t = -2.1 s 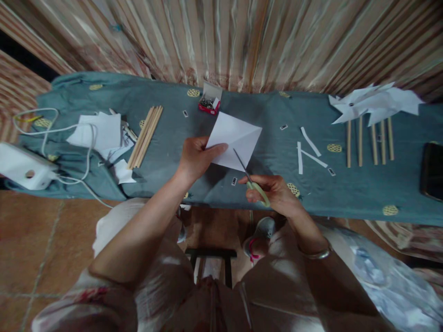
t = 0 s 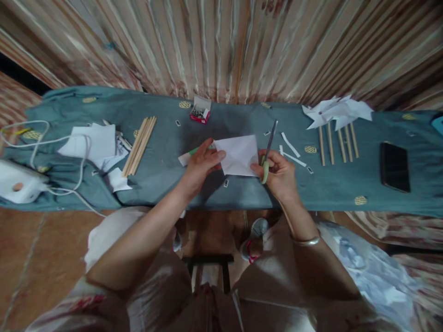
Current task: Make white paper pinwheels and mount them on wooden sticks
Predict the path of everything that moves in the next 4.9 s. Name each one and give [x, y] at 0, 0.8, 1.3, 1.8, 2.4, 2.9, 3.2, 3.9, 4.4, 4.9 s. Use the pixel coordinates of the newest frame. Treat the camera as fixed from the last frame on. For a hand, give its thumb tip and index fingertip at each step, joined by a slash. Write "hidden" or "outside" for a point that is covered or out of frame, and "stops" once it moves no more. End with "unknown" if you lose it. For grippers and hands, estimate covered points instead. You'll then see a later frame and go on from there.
white paper square: [237, 155] [226, 151] [207, 131] [215, 136] [216, 138] [215, 137] [216, 137] [218, 142] [220, 143] [222, 145]
scissors with light green handles: [267, 158] [251, 163] [238, 185] [239, 183] stops
left hand: [230, 157]/[225, 144] [228, 159]/[222, 160] [212, 141]/[206, 145] [217, 145]/[213, 148] [218, 147]/[213, 149] [218, 146]/[214, 149] [217, 146]/[213, 149] [218, 155]/[215, 155] [220, 157]/[216, 156] [220, 158]/[216, 160]
right hand: [249, 167]/[256, 158] [233, 170]/[239, 162] [228, 197]/[229, 191] [231, 195]/[231, 190] [230, 194]/[231, 191] [230, 196]/[230, 189] stops

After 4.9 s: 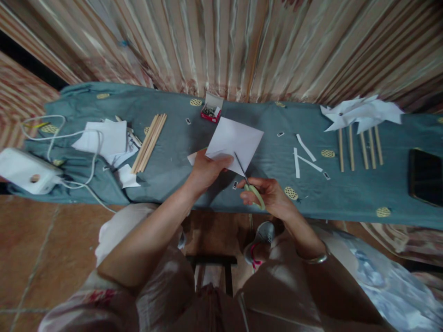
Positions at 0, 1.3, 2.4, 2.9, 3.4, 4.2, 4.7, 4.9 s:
white paper square: [235, 145] [233, 145] [248, 167] [246, 165] [251, 166] [268, 156] [254, 153] [240, 148]
scissors with light green handles: [248, 184] [247, 183] [282, 159] [282, 154] [288, 154] [309, 149] [291, 152] [279, 155]
left hand: [232, 159]/[227, 161] [232, 159]/[227, 160] [237, 175]/[239, 171] [243, 175]/[241, 172] unknown
right hand: [238, 197]/[240, 190] [236, 197]/[241, 191] [275, 164]/[266, 160] [263, 156]/[268, 149] [268, 158]/[274, 151] [287, 150]/[294, 146] [271, 151]/[278, 149] [268, 153]/[264, 157]

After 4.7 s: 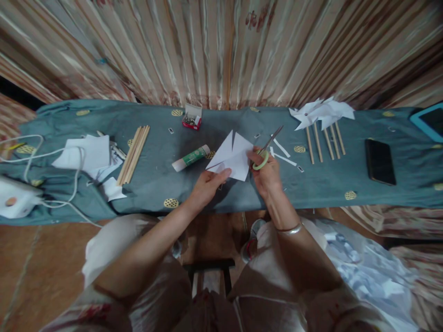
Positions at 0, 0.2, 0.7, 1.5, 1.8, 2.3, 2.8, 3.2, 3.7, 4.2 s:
white paper square: [232, 156] [219, 152] [203, 141] [208, 144] [208, 144] [208, 144] [210, 147] [210, 147] stops
scissors with light green handles: [264, 152] [252, 156] [231, 189] stops
left hand: [232, 172]/[230, 173] [212, 153]/[215, 155] [196, 144]/[202, 143] [199, 148]/[206, 146] [199, 149]/[207, 146] [198, 149]/[206, 146] [203, 148]/[209, 149] [205, 148]/[209, 148] [205, 153]/[212, 153] [206, 152]/[212, 151]
right hand: [246, 152]/[253, 150] [243, 155]/[241, 158] [225, 198]/[223, 196] [222, 200]/[223, 195] [221, 199]/[224, 195] [220, 201]/[225, 195] [221, 197]/[224, 194] stops

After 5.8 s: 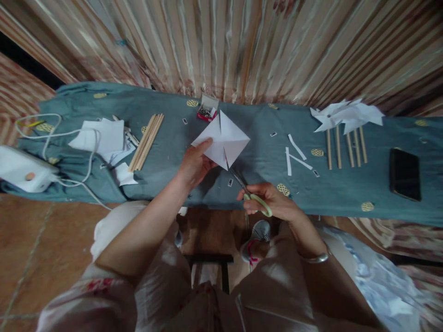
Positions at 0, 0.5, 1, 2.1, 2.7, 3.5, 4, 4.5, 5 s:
white paper square: [222, 140] [229, 148] [240, 171] [234, 154] [216, 138] [222, 142] [222, 141] [225, 143] [225, 143]
scissors with light green handles: [249, 195] [281, 170] [275, 168] [260, 165] [247, 186] stops
left hand: [213, 139]/[217, 139] [222, 145]/[224, 144] [235, 163]/[234, 166] [241, 167]/[235, 162] [225, 151]/[220, 149] [229, 155]/[225, 151] [229, 155]/[226, 151] [231, 157]/[227, 153] [231, 159]/[226, 151]
right hand: [240, 208]/[241, 204] [267, 176]/[266, 174] [257, 174]/[261, 167] [241, 166]/[249, 164] [235, 195]/[238, 195] stops

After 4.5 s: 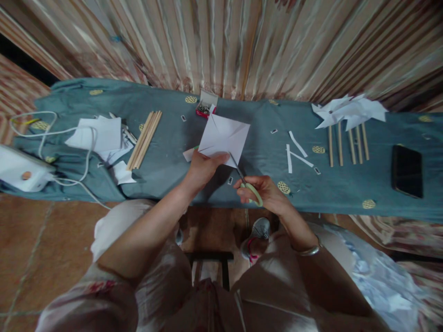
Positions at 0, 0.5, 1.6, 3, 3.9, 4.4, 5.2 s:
white paper square: [224, 140] [225, 141] [227, 143] [227, 143] [242, 170] [245, 172] [244, 174]
scissors with light green handles: [246, 184] [245, 183] [245, 182] [245, 184] [282, 164] [287, 165] [287, 165]
left hand: [230, 155]/[227, 151] [230, 156]/[226, 149] [232, 159]/[227, 150] [232, 160]/[227, 151] [238, 178]/[236, 162] [242, 179]/[248, 167] [245, 181]/[246, 160]
right hand: [233, 194]/[237, 192] [233, 194]/[237, 192] [233, 196]/[238, 192] [233, 198]/[237, 193] [283, 170]/[287, 162] [257, 163]/[250, 160] [251, 167]/[245, 155]

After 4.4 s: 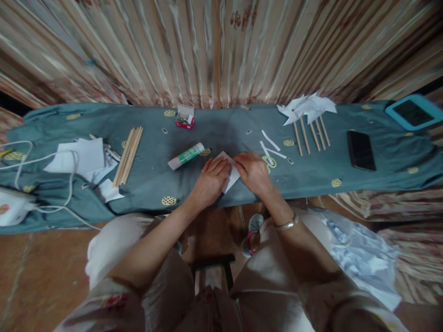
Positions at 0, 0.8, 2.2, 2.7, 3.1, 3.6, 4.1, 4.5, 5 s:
left hand: [226, 179]/[231, 167] [230, 180]/[228, 162] [229, 176]/[228, 159] [230, 178]/[229, 160] [230, 178]/[229, 160] [230, 178]/[229, 160] [226, 175]/[223, 156] [215, 185]/[213, 172] [210, 190]/[211, 176]
right hand: [237, 162]/[231, 162] [234, 167]/[227, 157] [234, 165]/[227, 158] [239, 169]/[229, 165] [243, 172]/[234, 170] [246, 174]/[237, 172] [236, 160]/[232, 157] [214, 160]/[224, 149] [224, 150]/[225, 148]

